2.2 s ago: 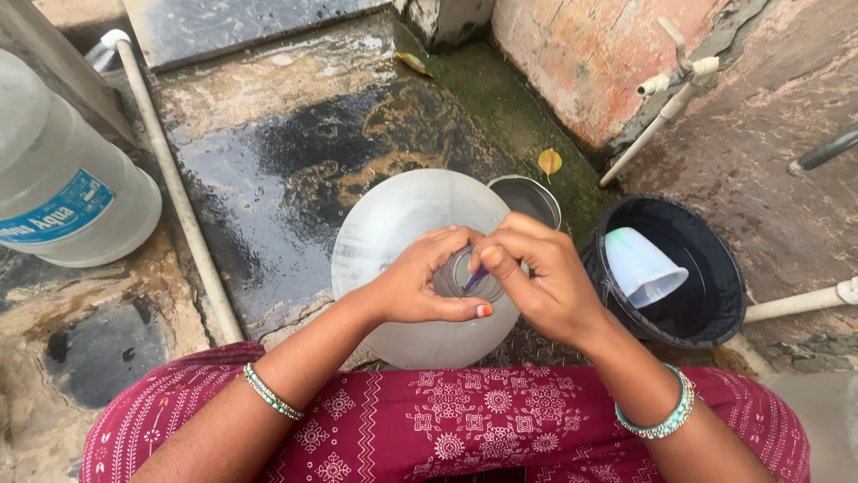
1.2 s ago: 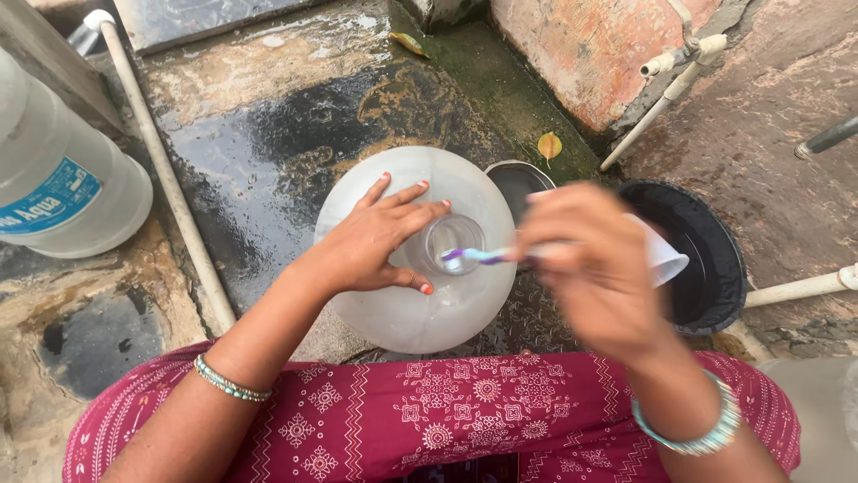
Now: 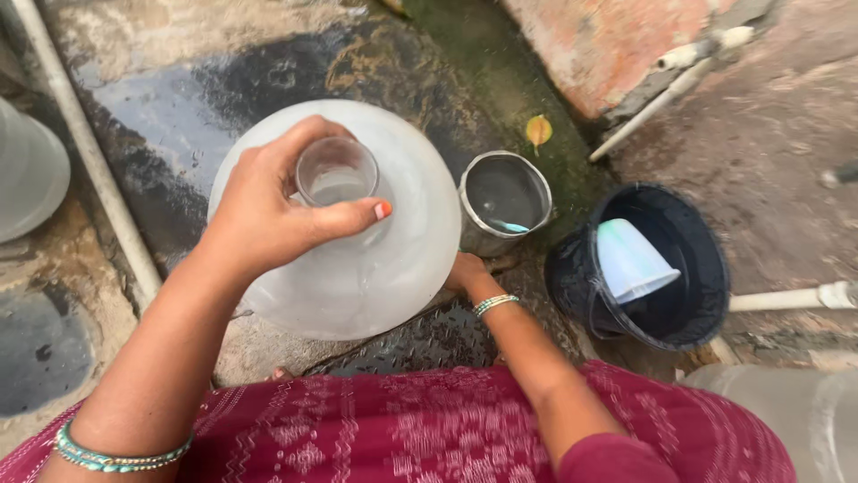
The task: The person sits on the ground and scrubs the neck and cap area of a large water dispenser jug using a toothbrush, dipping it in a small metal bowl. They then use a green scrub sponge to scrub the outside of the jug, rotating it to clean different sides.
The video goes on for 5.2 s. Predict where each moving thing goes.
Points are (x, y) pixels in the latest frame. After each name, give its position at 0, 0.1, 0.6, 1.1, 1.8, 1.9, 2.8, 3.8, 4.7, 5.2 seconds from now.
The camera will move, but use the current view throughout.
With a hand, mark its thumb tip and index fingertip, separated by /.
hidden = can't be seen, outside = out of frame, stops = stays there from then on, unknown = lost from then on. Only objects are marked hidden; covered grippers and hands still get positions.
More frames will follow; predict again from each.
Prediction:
large translucent unlabelled water jug: (335, 221) (340, 220) (357, 208) (347, 208) (351, 218) (353, 221) (325, 228) (313, 242) (315, 246) (266, 232)
green scrub pad: hidden hidden hidden (472, 236) (490, 215) (496, 195) (401, 191) (337, 231) (433, 190) (366, 191)
left hand: (382, 215)/(357, 160) (384, 214)/(361, 160) (402, 207)/(380, 153) (383, 204)/(364, 150) (392, 204)/(376, 154) (395, 203)/(381, 154) (341, 145)/(318, 108) (275, 133)/(268, 130) (294, 158)/(278, 152) (205, 139)/(172, 136)
right hand: (429, 267)/(431, 258) (433, 269)/(437, 259) (437, 271)/(440, 264) (464, 217)/(463, 212) (491, 188)/(493, 173) (499, 173)/(501, 152) (431, 170)/(419, 152) (310, 267)/(319, 192) (442, 159)/(409, 140) (395, 198)/(367, 148)

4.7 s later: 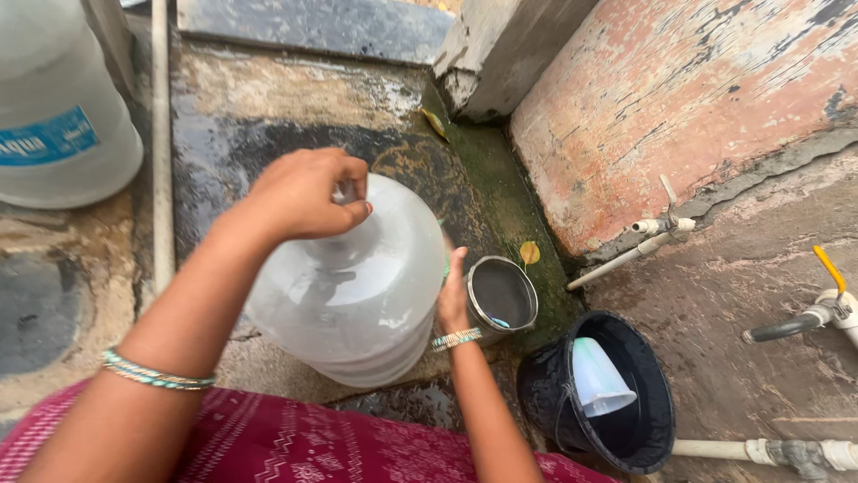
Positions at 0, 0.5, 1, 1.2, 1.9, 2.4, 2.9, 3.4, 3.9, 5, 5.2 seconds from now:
large translucent unlabelled water jug: (351, 284) (310, 262) (302, 268) (299, 264) (293, 250) (310, 256) (319, 256) (330, 262) (320, 257) (363, 295) (353, 285)
green scrub pad: (446, 271) (402, 253) (424, 324) (425, 333) (414, 289) (434, 318) (380, 245) (401, 230) (408, 258) (382, 199) (391, 236)
left hand: (364, 211)/(350, 203) (299, 177)/(270, 167) (258, 173)/(240, 171) (257, 173)/(238, 170) (243, 165)/(230, 158) (250, 162)/(226, 160) (250, 170)/(231, 163) (288, 175)/(274, 165) (259, 178)/(245, 169) (360, 213)/(353, 206) (352, 191)/(345, 185)
right hand: (464, 248)/(435, 227) (428, 264)/(409, 222) (445, 288)/(410, 302) (448, 298)/(416, 311) (416, 299)/(420, 278) (441, 296)/(413, 299) (384, 290)/(397, 235) (433, 252)/(409, 211) (408, 278)/(419, 248) (399, 187)/(386, 190) (334, 282)/(368, 220)

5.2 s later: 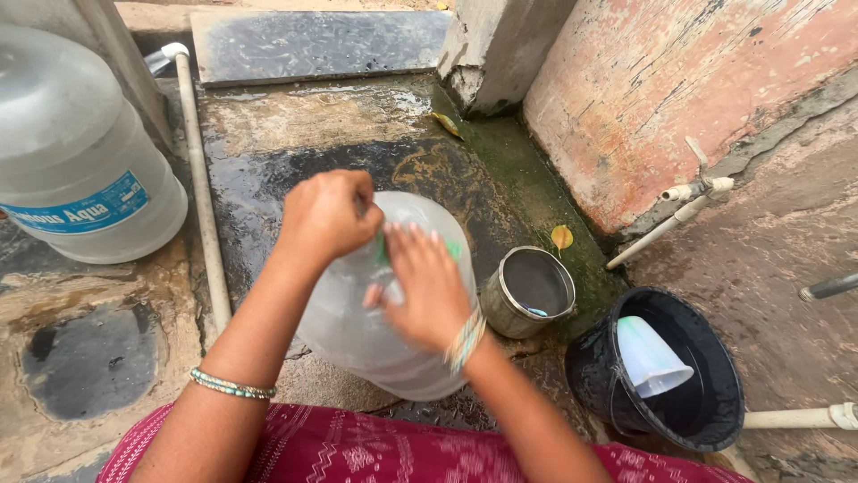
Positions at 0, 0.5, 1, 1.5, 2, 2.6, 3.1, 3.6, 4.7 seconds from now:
large translucent unlabelled water jug: (386, 295) (378, 272) (368, 260) (340, 262) (355, 267) (349, 261) (365, 257) (357, 257) (366, 260)
green scrub pad: (416, 244) (432, 229) (427, 267) (469, 299) (474, 304) (443, 289) (432, 273) (418, 255) (440, 258)
left hand: (372, 208)/(365, 203) (346, 196)/(337, 192) (316, 185)/(304, 183) (246, 195)/(232, 191) (258, 199)/(236, 198) (253, 204)/(232, 196) (286, 195)/(274, 160) (269, 189)/(241, 186) (290, 195)/(266, 187)
right hand: (368, 295)/(392, 232) (450, 259)/(437, 219) (444, 307)/(446, 261) (493, 298)/(463, 290) (507, 286)/(467, 279) (428, 310)/(447, 281) (505, 308)/(451, 314) (414, 298)/(422, 252) (415, 293)/(434, 255)

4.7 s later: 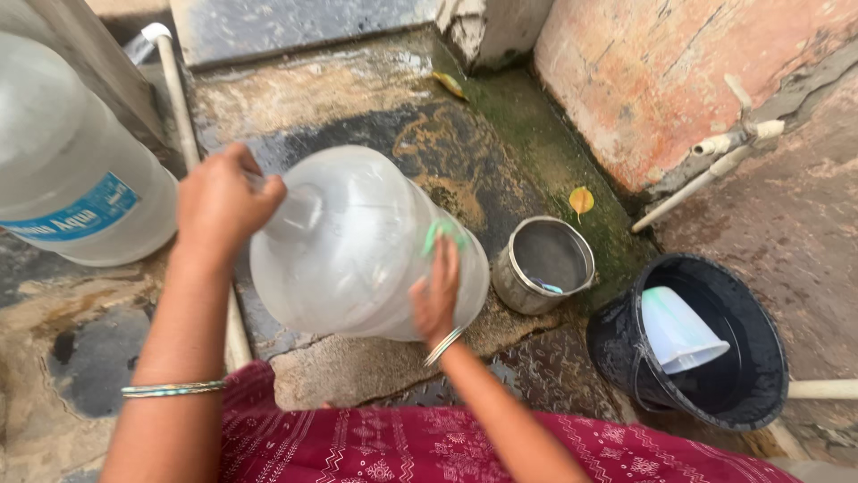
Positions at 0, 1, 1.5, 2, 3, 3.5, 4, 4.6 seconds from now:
large translucent unlabelled water jug: (365, 246) (396, 255) (401, 243) (378, 242) (358, 246) (352, 256) (352, 252) (364, 249)
green scrub pad: (444, 237) (381, 157) (337, 286) (483, 250) (473, 254) (468, 256) (483, 265) (418, 268)
left hand: (276, 184)/(251, 178) (359, 173)/(341, 165) (347, 165)/(330, 161) (321, 162)/(307, 159) (267, 170)/(254, 164) (232, 179)/(206, 183) (241, 183)/(216, 180) (265, 176)/(249, 175)
right hand: (418, 277)/(438, 234) (381, 164)/(377, 149) (316, 341)/(322, 278) (482, 255)/(489, 234) (507, 285)/(457, 288) (456, 254)/(464, 237) (475, 259)/(481, 241) (379, 340)/(406, 269)

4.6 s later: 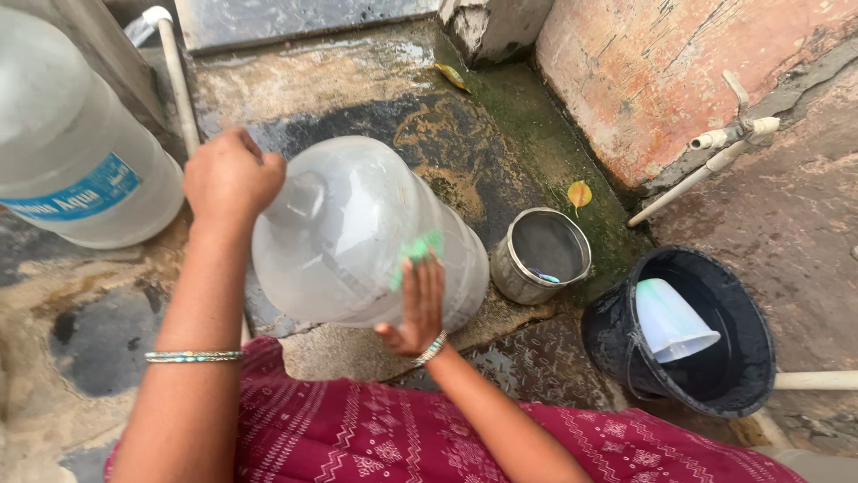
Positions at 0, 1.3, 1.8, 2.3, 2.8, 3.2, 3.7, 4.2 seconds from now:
large translucent unlabelled water jug: (365, 236) (395, 230) (400, 245) (404, 237) (389, 234) (378, 227) (360, 226) (353, 236)
green scrub pad: (418, 255) (369, 250) (404, 160) (355, 243) (440, 196) (485, 248) (482, 268) hidden
left hand: (268, 160)/(252, 160) (329, 157)/(313, 148) (362, 162)/(344, 146) (351, 160)/(334, 148) (330, 152)/(316, 146) (308, 153)/(293, 148) (280, 155)/(267, 152) (245, 159)/(215, 152)
right hand: (378, 325)/(406, 256) (336, 333)/(338, 265) (403, 173)/(388, 165) (312, 319)/(322, 264) (433, 237)/(439, 189) (494, 253)/(487, 235) (474, 272)/(491, 257) (519, 281)/(476, 291)

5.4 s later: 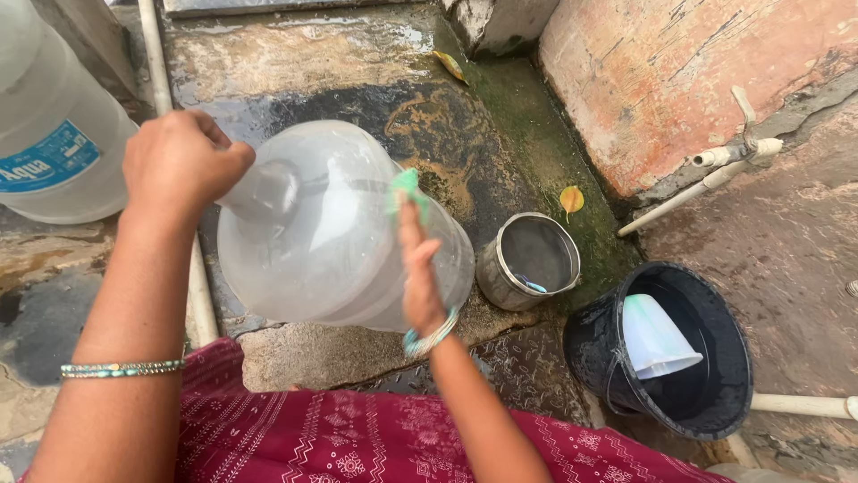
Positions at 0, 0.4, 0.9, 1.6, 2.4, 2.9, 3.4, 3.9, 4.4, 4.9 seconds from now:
large translucent unlabelled water jug: (341, 228) (343, 227) (348, 224) (361, 221) (375, 223) (362, 217) (354, 214) (335, 218) (326, 239) (325, 226)
green scrub pad: (406, 193) (458, 256) (368, 242) (386, 241) (325, 272) (448, 266) (456, 248) (454, 254) (453, 261) (461, 263)
left hand: (240, 155)/(216, 153) (247, 151)/(224, 152) (258, 148)/(231, 145) (306, 149)/(276, 133) (323, 146)/(297, 131) (300, 150)/(273, 133) (291, 146)/(263, 128) (234, 140)/(210, 128) (208, 140)/(175, 144) (206, 143)/(178, 140)
right hand: (436, 245)/(403, 198) (444, 272)/(463, 246) (330, 324)/(340, 250) (322, 319)/(349, 239) (273, 354)/(284, 275) (412, 296)/(447, 261) (448, 273)/(462, 240) (503, 275)/(444, 278) (455, 255)/(443, 235) (460, 259)/(459, 244)

